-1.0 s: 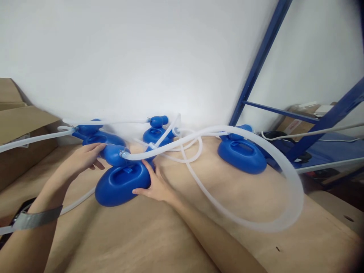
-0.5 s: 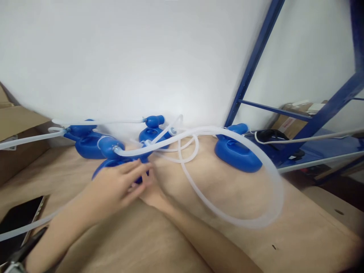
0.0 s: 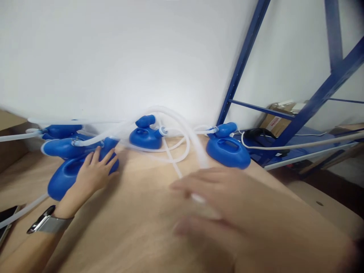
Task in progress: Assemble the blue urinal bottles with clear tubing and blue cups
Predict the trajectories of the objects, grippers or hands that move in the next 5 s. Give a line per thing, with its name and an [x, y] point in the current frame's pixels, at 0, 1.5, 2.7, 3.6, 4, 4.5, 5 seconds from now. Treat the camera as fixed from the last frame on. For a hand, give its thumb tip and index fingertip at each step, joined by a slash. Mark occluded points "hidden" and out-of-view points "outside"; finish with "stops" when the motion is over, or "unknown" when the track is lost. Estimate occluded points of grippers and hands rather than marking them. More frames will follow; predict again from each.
blue urinal bottle: [74, 174] [129, 165] stops
blue urinal bottle: [228, 152] [228, 152] [236, 162] [236, 165] stops
blue cup with hook: [61, 148] [101, 141] stops
blue cup with hook: [226, 130] [210, 137] [220, 138] [219, 139] stops
clear corrugated tube: hidden [166, 108] [180, 106] stops
clear tube with connector: [191, 136] [191, 136] [186, 137] [194, 134] [194, 136] [185, 138] [182, 142]
left hand: [115, 168]/[119, 156] [175, 154]/[169, 160] [202, 137]/[206, 139] [207, 136]/[201, 146] [208, 136]/[196, 150] [193, 148]/[192, 145] [204, 145]/[204, 142]

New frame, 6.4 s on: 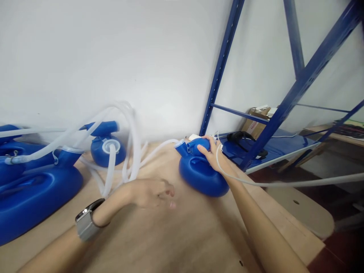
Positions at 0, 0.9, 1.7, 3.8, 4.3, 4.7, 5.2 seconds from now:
blue urinal bottle: [203, 174] [205, 174] [206, 177] [205, 161] stops
blue cup with hook: [198, 146] [201, 147] [200, 151] [200, 142] [196, 140] [201, 135] [163, 143]
clear tube with connector: [159, 149] [158, 143] [150, 151] [155, 158] stops
clear flip lid: hidden hidden hidden [220, 138] [218, 144] [205, 151] [197, 142]
white gasket ring: hidden hidden hidden [213, 138] [209, 134] [211, 126] [184, 142]
right hand: [198, 145]/[202, 137] [201, 146]/[200, 139] [198, 152]/[198, 140] [221, 128]/[213, 135] [216, 136]/[212, 139] [198, 162]/[199, 138] [187, 153]/[187, 133]

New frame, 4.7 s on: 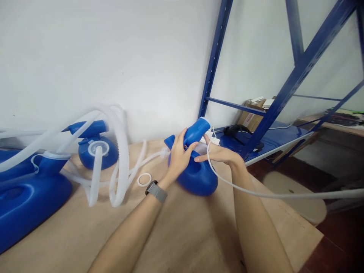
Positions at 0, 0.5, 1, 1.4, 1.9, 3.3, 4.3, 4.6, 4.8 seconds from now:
blue urinal bottle: [98, 153] [98, 153] [98, 153] [98, 153] [98, 153] [98, 153] [110, 159] [107, 160] [107, 161]
blue cup with hook: [196, 132] [154, 143] [151, 143] [163, 150] [146, 165] [142, 166] stops
clear tube with screw cap: [96, 172] [96, 172] [96, 172] [96, 172] [96, 172] [82, 178] [75, 171] [52, 213] [47, 216]
clear flip lid: [201, 148] [192, 140] [163, 166] stops
white gasket ring: [205, 122] [176, 141] [166, 139] [176, 141] [169, 160] [160, 187] stops
left hand: [195, 140]/[186, 126] [152, 145]/[148, 131] [156, 153]/[151, 134] [166, 164]/[166, 145] [150, 174]/[150, 153] [92, 165]/[103, 159] [88, 167]/[96, 151] [101, 168]/[102, 151] [101, 167]/[103, 152]
right hand: [194, 160]/[194, 135] [182, 152]/[182, 130] [166, 140]/[170, 146] [177, 136]/[186, 148] [162, 169]/[176, 170] [127, 162]/[120, 139] [102, 167]/[99, 151] [102, 169]/[101, 153] [105, 169]/[100, 153]

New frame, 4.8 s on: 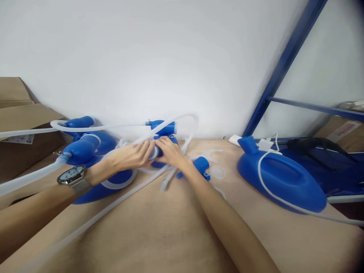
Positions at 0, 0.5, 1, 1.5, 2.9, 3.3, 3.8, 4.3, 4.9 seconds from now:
blue urinal bottle: [162, 152] [163, 153] [164, 155] [164, 154] [164, 153] [166, 152] [166, 148] [167, 146] [164, 145]
clear tube with screw cap: [119, 184] [121, 184] [121, 188] [121, 184] [132, 191] [148, 180] [153, 191] stops
left hand: [154, 156]/[156, 143] [154, 158]/[158, 144] [154, 156]/[159, 147] [157, 154]/[159, 143] [149, 139]/[151, 138] [159, 174]/[159, 156] [164, 152]/[165, 155] [165, 153]/[163, 157] [163, 156]/[164, 161]
right hand: [153, 158]/[152, 144] [154, 157]/[153, 142] [158, 142]/[153, 143] [160, 144]/[154, 143] [165, 141]/[156, 140] [164, 144]/[158, 147] [165, 145]/[157, 144] [169, 149]/[158, 144] [166, 150]/[156, 146]

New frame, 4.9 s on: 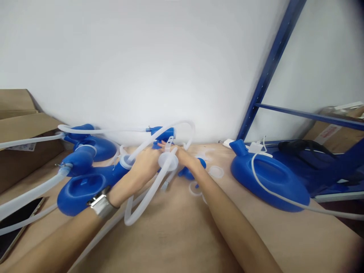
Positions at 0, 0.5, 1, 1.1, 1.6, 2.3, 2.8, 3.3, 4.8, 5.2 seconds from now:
blue urinal bottle: [161, 149] [163, 157] [162, 156] [162, 156] [162, 156] [164, 160] [164, 162] [166, 159] [163, 159] [163, 159]
blue cup with hook: [163, 133] [163, 133] [163, 133] [163, 133] [163, 132] [167, 136] [169, 137] [173, 136] [184, 140] [186, 140]
large white gasket ring: hidden hidden [183, 211] [195, 228] stops
clear flip lid: [175, 133] [175, 133] [175, 133] [175, 133] [172, 133] [177, 135] [180, 135] hidden [221, 235] [221, 235]
left hand: [160, 159]/[161, 164] [165, 152]/[165, 159] [197, 214]/[184, 209] [194, 191]/[187, 191] [168, 138]/[162, 122] [170, 143]/[166, 131] [175, 144]/[169, 135] [177, 144]/[172, 132] [185, 152]/[185, 130] [174, 136]/[170, 140]
right hand: [163, 154]/[154, 151] [166, 151]/[157, 146] [168, 141]/[167, 146] [169, 140]/[170, 141] [167, 140]/[171, 133] [176, 145]/[176, 129] [179, 128]/[178, 131] unknown

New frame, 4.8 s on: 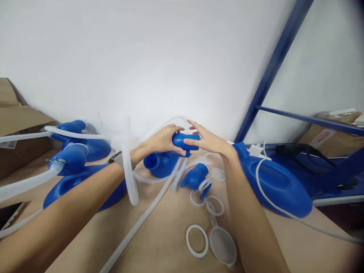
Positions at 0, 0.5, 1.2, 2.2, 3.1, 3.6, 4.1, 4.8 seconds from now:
blue urinal bottle: [80, 185] [80, 185] [80, 185] [80, 185] [80, 185] [80, 185] [80, 185] [77, 201]
blue cup with hook: [185, 142] [188, 142] [190, 144] [197, 144] [195, 136] [216, 130] [224, 185] [224, 185]
left hand: [186, 155]/[185, 130] [174, 137]/[169, 140] [174, 139]/[169, 145] [175, 140]/[178, 142] [184, 145]/[175, 142] [189, 149]/[180, 153] [127, 123]/[138, 123] [104, 182]/[108, 164]
right hand: [185, 141]/[184, 127] [188, 149]/[183, 133] [192, 149]/[186, 135] [197, 138]/[193, 135] [194, 132]/[197, 127] [219, 124]/[222, 121] [202, 161]/[195, 149] [124, 169]/[121, 156]

